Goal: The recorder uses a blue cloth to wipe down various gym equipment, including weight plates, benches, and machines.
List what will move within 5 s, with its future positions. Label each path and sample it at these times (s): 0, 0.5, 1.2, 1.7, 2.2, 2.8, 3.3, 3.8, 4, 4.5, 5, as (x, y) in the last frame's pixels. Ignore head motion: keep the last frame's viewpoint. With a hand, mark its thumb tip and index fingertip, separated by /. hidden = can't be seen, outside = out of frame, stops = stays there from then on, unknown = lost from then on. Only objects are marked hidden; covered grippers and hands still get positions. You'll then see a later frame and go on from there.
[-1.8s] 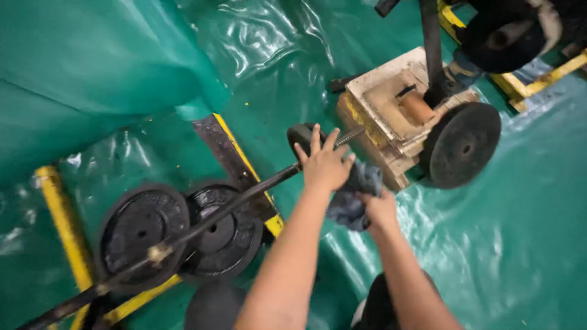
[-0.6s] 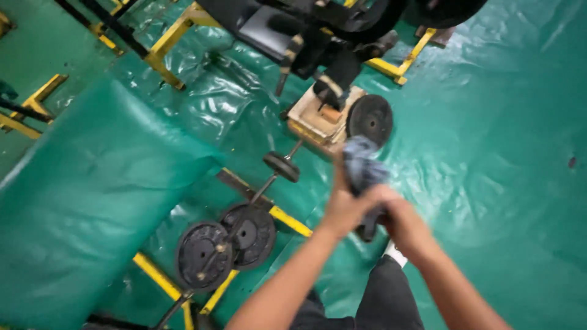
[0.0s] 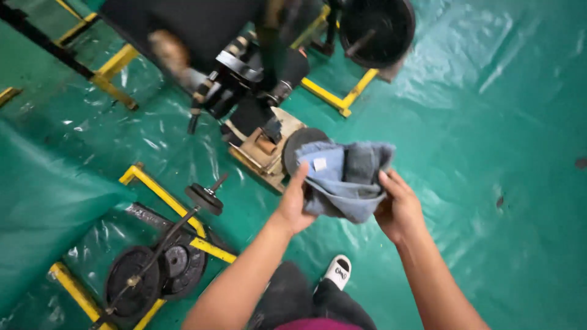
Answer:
blue cloth: (346, 179) (347, 122) (347, 31) (310, 63) (337, 27) outside (332, 9) (317, 18) (318, 29) (341, 17) outside
left hand: (303, 162)/(332, 159) (341, 114)/(346, 106) (338, 52)/(331, 43) (315, 94)/(304, 82) (357, 34)/(344, 19) outside outside/(323, 16) (336, 10)/(315, 25) (336, 18)/(312, 41) (353, 10)/(325, 24) outside
right hand: (381, 176)/(372, 165) (362, 129)/(356, 116) (370, 20)/(369, 11) (315, 44)/(308, 36) (332, 25)/(324, 15) (335, 2)/outside (350, 24)/(330, 11) (337, 29)/(318, 14) (337, 36)/(318, 21) (360, 25)/(336, 18) outside

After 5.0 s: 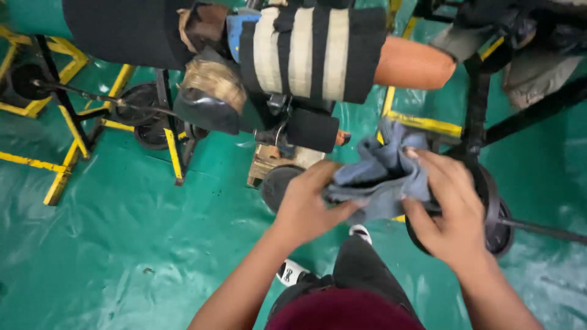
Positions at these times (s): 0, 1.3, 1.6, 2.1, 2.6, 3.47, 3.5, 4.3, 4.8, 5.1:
blue cloth: (383, 176) (448, 107) (408, 106) (451, 183) (488, 327) outside outside outside outside outside
left hand: (358, 209)/(349, 175) (413, 111)/(395, 65) (378, 108)/(394, 69) (462, 216)/(435, 167) outside/(490, 303) outside outside outside outside outside
right hand: (403, 193)/(416, 153) (451, 105)/(482, 68) (408, 104)/(436, 56) (461, 197)/(480, 150) outside/(512, 300) outside outside outside outside outside

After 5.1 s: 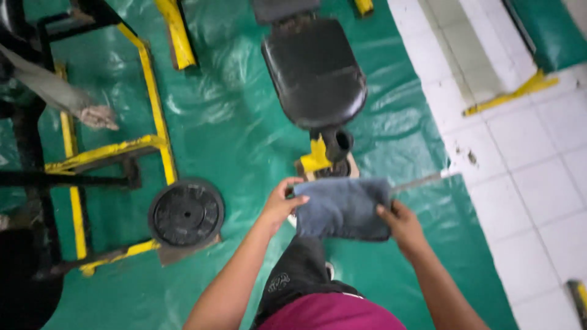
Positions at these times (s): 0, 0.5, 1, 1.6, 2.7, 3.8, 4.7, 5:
blue cloth: (342, 209) (352, 120) (325, 86) (328, 82) (302, 102) (333, 92) (361, 14) (347, 5)
left hand: (309, 201)/(303, 181) (320, 124)/(311, 112) (334, 110)/(305, 104) (368, 103)/(344, 109) (355, 100)/(344, 121) (388, 101)/(372, 112) (367, 11)/(335, 32) (357, 2)/(339, 24)
right hand: (379, 209)/(377, 205) (384, 111)/(391, 95) (357, 36)/(347, 29) (386, 68)/(370, 69) (328, 99)/(314, 114) (350, 87)/(341, 99) outside/(345, 14) outside/(327, 7)

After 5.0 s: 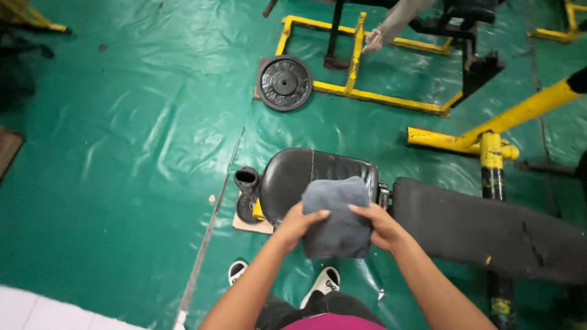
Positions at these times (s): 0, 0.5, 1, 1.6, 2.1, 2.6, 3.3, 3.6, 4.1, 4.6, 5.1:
blue cloth: (337, 217) (328, 221) (313, 231) (370, 280) (437, 216) (424, 213) (411, 210) (325, 174) (299, 181) (304, 174) (306, 177)
left hand: (327, 216)/(325, 204) (307, 211)/(313, 204) (297, 209)/(300, 192) (330, 224)/(334, 219) (401, 231)/(395, 218) (405, 233)/(404, 209) (384, 225)/(387, 207) (317, 193)/(320, 174) (281, 185)/(296, 169) (286, 195)/(308, 168) (286, 183)/(314, 164)
right hand: (353, 209)/(345, 199) (344, 210)/(335, 199) (331, 223)/(327, 211) (381, 281)/(389, 275) (431, 240)/(444, 226) (402, 227)/(406, 211) (405, 234)/(398, 213) (325, 204)/(322, 185) (273, 202)/(283, 183) (282, 192)/(289, 174) (279, 185)/(292, 174)

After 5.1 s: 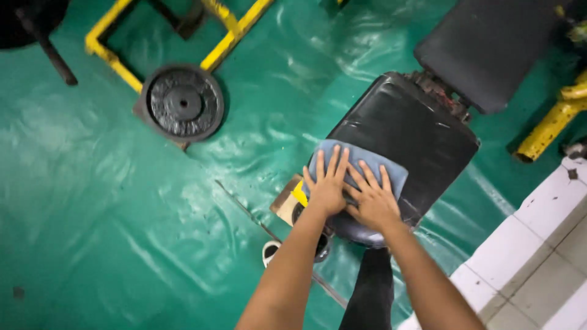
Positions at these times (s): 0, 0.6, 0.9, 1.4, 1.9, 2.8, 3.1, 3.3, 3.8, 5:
blue cloth: (356, 174) (356, 185) (357, 182) (359, 186) (357, 197) outside outside outside outside outside
left hand: (346, 201)/(344, 154) (338, 208)/(350, 167) (339, 207)/(351, 162) (336, 209)/(352, 166) (332, 201)/(360, 172) outside outside outside outside outside
right hand: (346, 212)/(339, 187) (336, 223)/(340, 196) (334, 222)/(338, 195) (334, 222)/(341, 195) (326, 209)/(334, 195) outside outside outside outside outside

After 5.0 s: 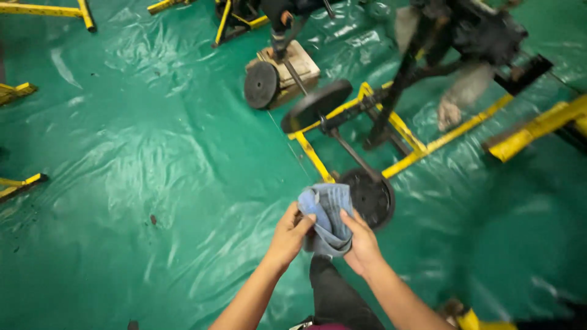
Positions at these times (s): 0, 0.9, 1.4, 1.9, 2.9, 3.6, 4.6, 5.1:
blue cloth: (327, 217) (232, 50) (229, 4) outside outside outside outside outside
left hand: (313, 217)/(313, 212) (225, 41)/(234, 44) outside outside outside outside outside outside
right hand: (343, 213)/(332, 202) (235, 48)/(236, 47) (237, 10)/outside outside outside outside outside outside

